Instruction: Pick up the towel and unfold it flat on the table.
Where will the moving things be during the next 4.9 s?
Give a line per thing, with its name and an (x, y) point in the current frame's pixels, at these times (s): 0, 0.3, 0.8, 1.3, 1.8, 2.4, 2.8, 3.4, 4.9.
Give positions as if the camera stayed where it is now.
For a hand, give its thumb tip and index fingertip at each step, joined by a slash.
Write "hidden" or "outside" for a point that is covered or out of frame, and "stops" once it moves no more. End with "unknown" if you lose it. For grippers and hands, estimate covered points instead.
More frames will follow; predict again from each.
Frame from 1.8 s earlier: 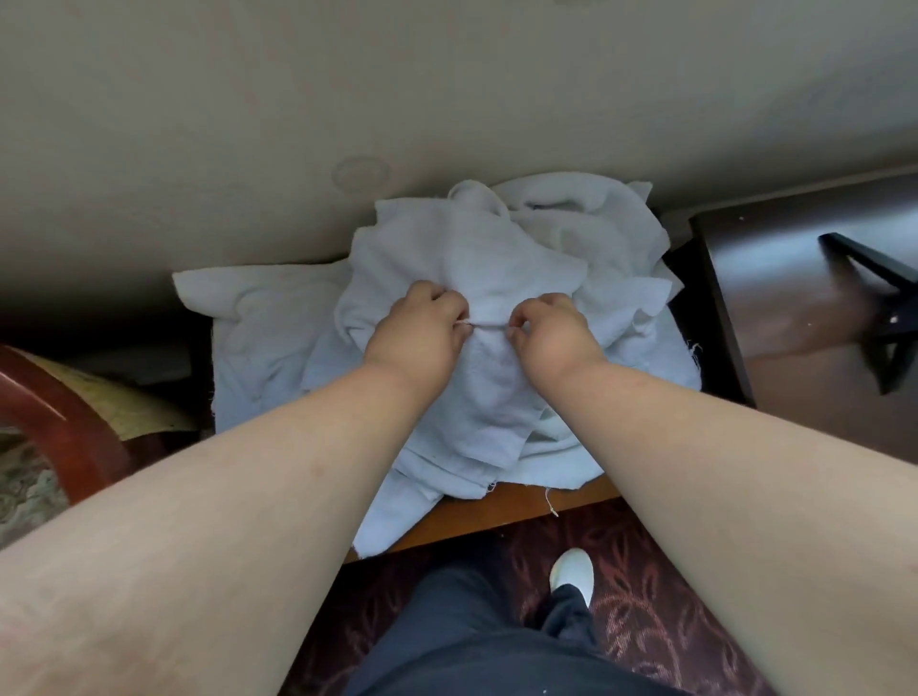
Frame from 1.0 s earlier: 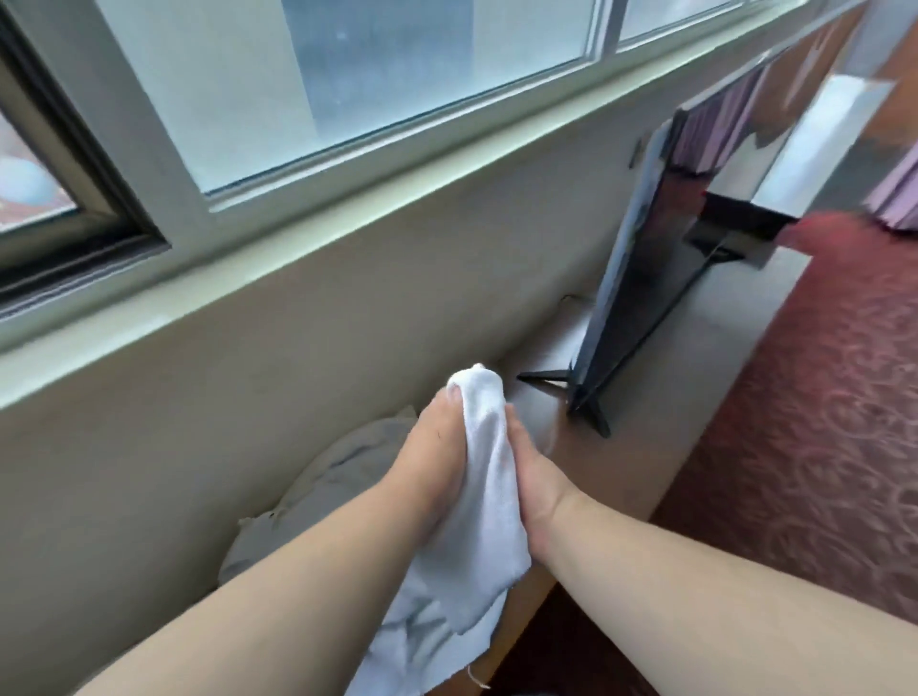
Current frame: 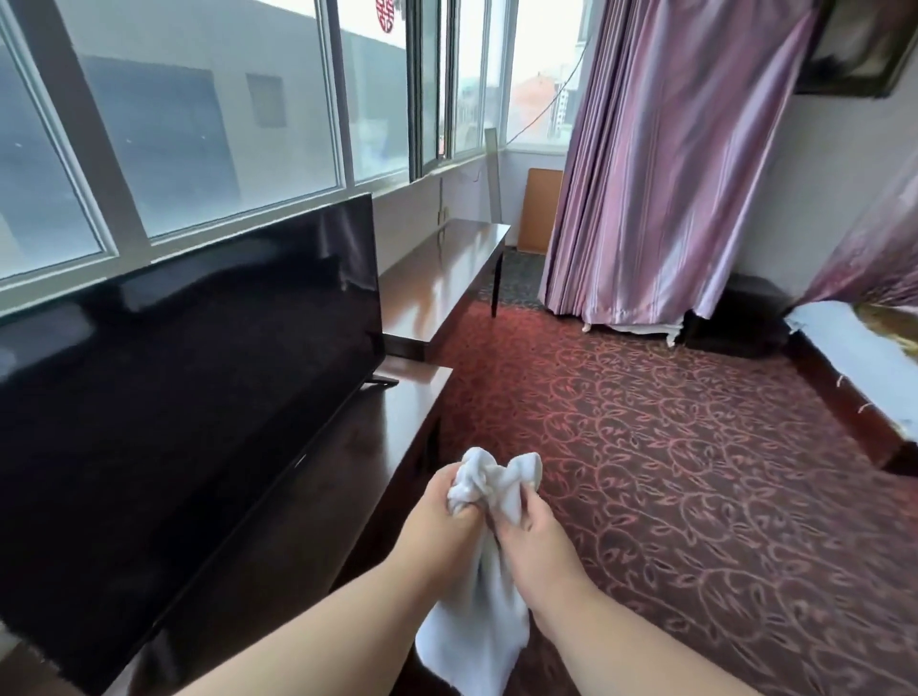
white towel: (480, 567) (494, 413) (514, 314) (505, 258) (464, 244) (429, 259) (426, 270) (425, 284) (414, 290)
left hand: (488, 494)/(495, 489) (468, 355)/(497, 373) (503, 286)/(512, 294) (498, 245)/(501, 251) (458, 235)/(462, 236) (417, 248)/(414, 252) (408, 265)/(399, 273) (408, 289)/(405, 298) (406, 303)/(408, 308)
right hand: (483, 504)/(488, 482) (490, 369)/(501, 354) (510, 291)/(521, 281) (497, 244)/(500, 237) (456, 233)/(456, 232) (429, 246)/(420, 246) (426, 255)/(417, 255) (432, 272)/(432, 275) (375, 279)/(376, 281)

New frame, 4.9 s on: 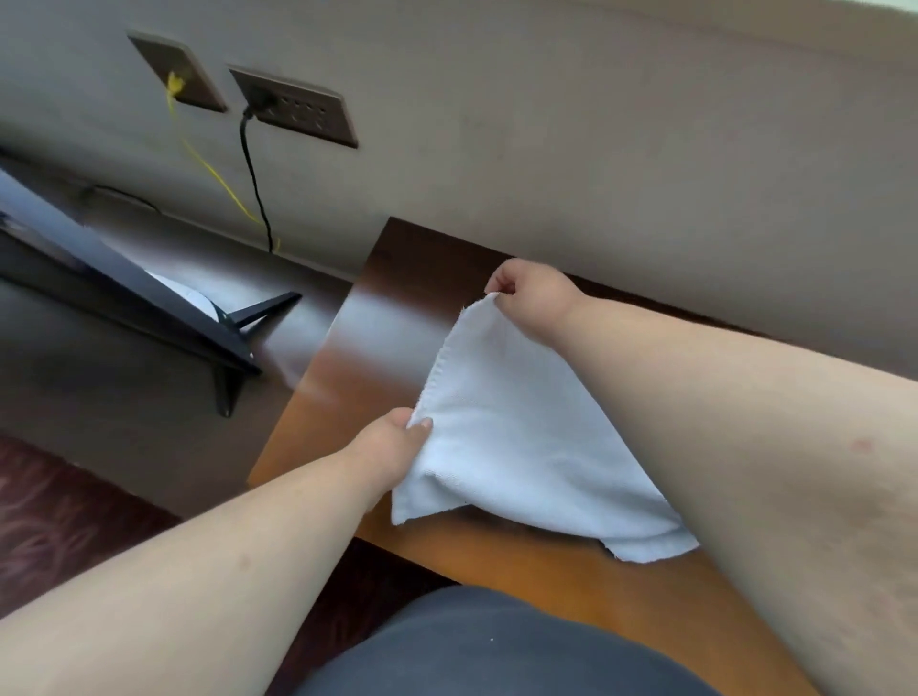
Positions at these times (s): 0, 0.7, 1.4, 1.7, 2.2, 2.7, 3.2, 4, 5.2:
white towel: (524, 438) (576, 439) (624, 427) (664, 455) (702, 466) (835, 568) (860, 584) (835, 558) (807, 536)
left hand: (427, 413)/(431, 423) (507, 401)/(519, 376) (724, 495)/(712, 432) (644, 462)/(652, 430) (704, 477)/(666, 446) (910, 483)/outside outside outside outside
right hand: (497, 294)/(489, 298) (705, 403)/(732, 373) (757, 484)/(752, 490) outside/(893, 508) outside outside outside outside outside

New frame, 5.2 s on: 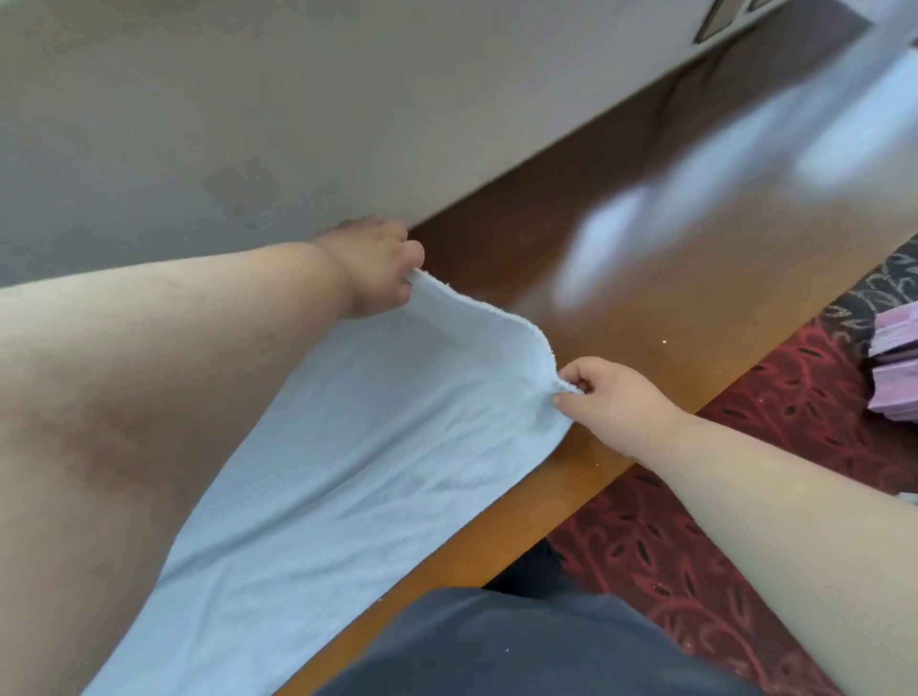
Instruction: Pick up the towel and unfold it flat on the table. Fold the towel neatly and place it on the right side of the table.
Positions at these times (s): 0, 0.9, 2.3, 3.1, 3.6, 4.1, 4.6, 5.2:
white towel: (337, 481) (138, 614) (182, 584) (245, 587) (309, 522) (307, 499) (289, 480) (269, 491)
left hand: (406, 277)/(405, 265) outside/(5, 476) (94, 533)/(118, 484) (238, 399)/(276, 390) (199, 393)/(189, 396) (150, 426)/(127, 440) (244, 468)/(225, 421) (241, 611)/(209, 557)
right hand: (554, 392)/(556, 392) outside (156, 674)/(144, 614) (382, 551)/(386, 552) (406, 351)/(413, 358) (354, 321)/(361, 320) (301, 411)/(301, 364) (391, 524)/(385, 460)

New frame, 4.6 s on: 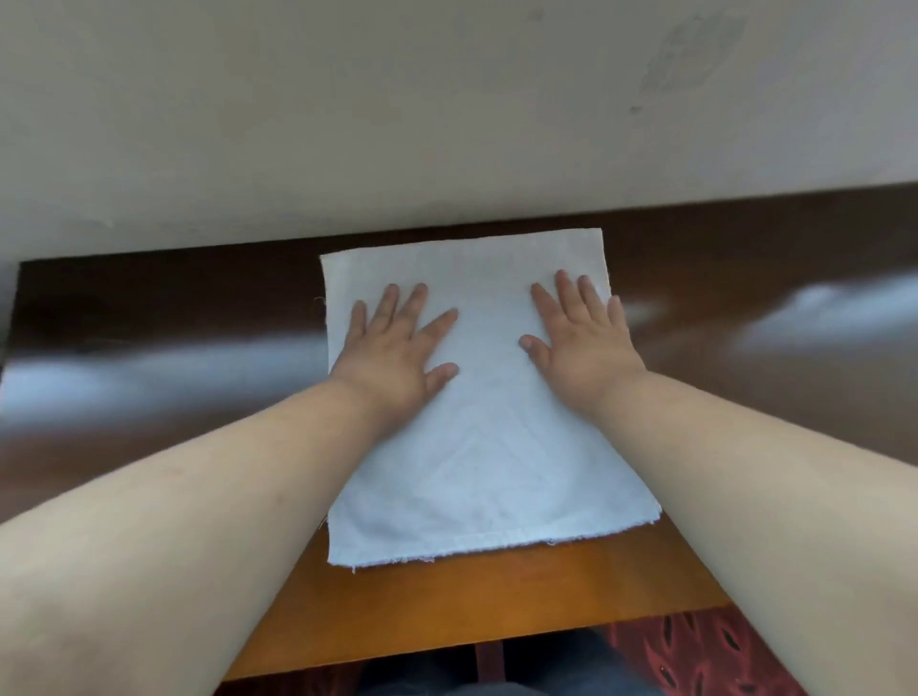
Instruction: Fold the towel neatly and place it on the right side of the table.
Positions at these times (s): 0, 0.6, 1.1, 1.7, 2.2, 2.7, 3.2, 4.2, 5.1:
white towel: (480, 395) (476, 398) (487, 406) (488, 420) (516, 488) (493, 399) (481, 377) (476, 367) (478, 369)
left hand: (453, 360)/(449, 303) (403, 500)/(389, 430) (363, 532)/(331, 523) (343, 573)/(348, 532) (329, 563)/(311, 593) (321, 350)/(326, 368) (331, 318)/(324, 333) (433, 367)/(414, 307) (345, 446)/(347, 418)
right hand: (526, 334)/(539, 285) (578, 497)/(593, 429) (625, 494)/(651, 470) (686, 542)/(636, 487) (714, 509)/(725, 538) (647, 338)/(663, 362) (614, 295)/(617, 317) (536, 343)/(564, 288) (630, 426)/(622, 401)

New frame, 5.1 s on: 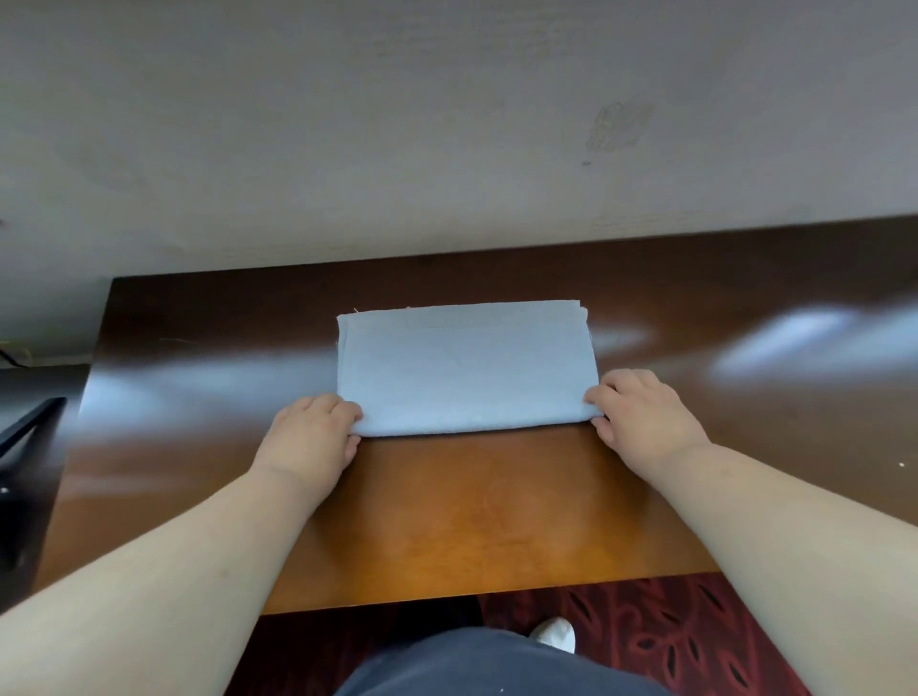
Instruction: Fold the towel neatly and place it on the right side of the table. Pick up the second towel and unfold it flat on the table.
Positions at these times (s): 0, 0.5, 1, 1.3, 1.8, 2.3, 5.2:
white towel: (468, 367) (487, 379) (478, 412) (476, 410) (588, 370) outside hidden
left hand: (356, 427)/(358, 406) (324, 385)/(329, 391) (352, 357)/(330, 351) (374, 412)/(372, 427) (463, 335)/(460, 343) (798, 379)/(850, 350) unknown
right hand: (597, 418)/(591, 398) (656, 372)/(643, 371) (587, 336)/(608, 339) (579, 406)/(589, 416) (734, 387)/(725, 356) outside unknown

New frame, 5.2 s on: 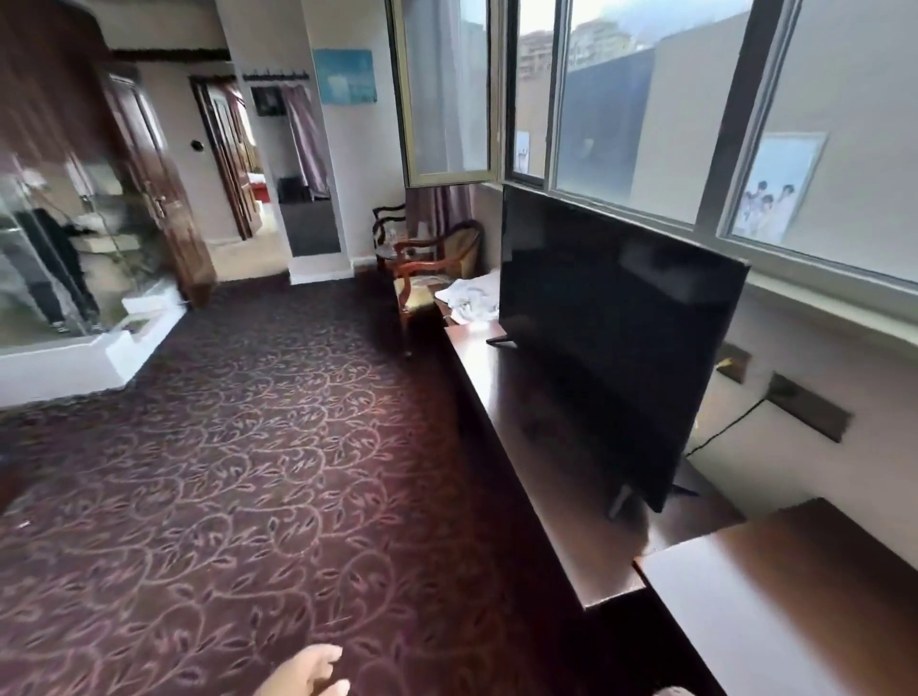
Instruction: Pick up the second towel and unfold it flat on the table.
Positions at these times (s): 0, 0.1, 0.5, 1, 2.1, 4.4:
white towel: hidden hidden hidden (434, 248) (476, 253) hidden

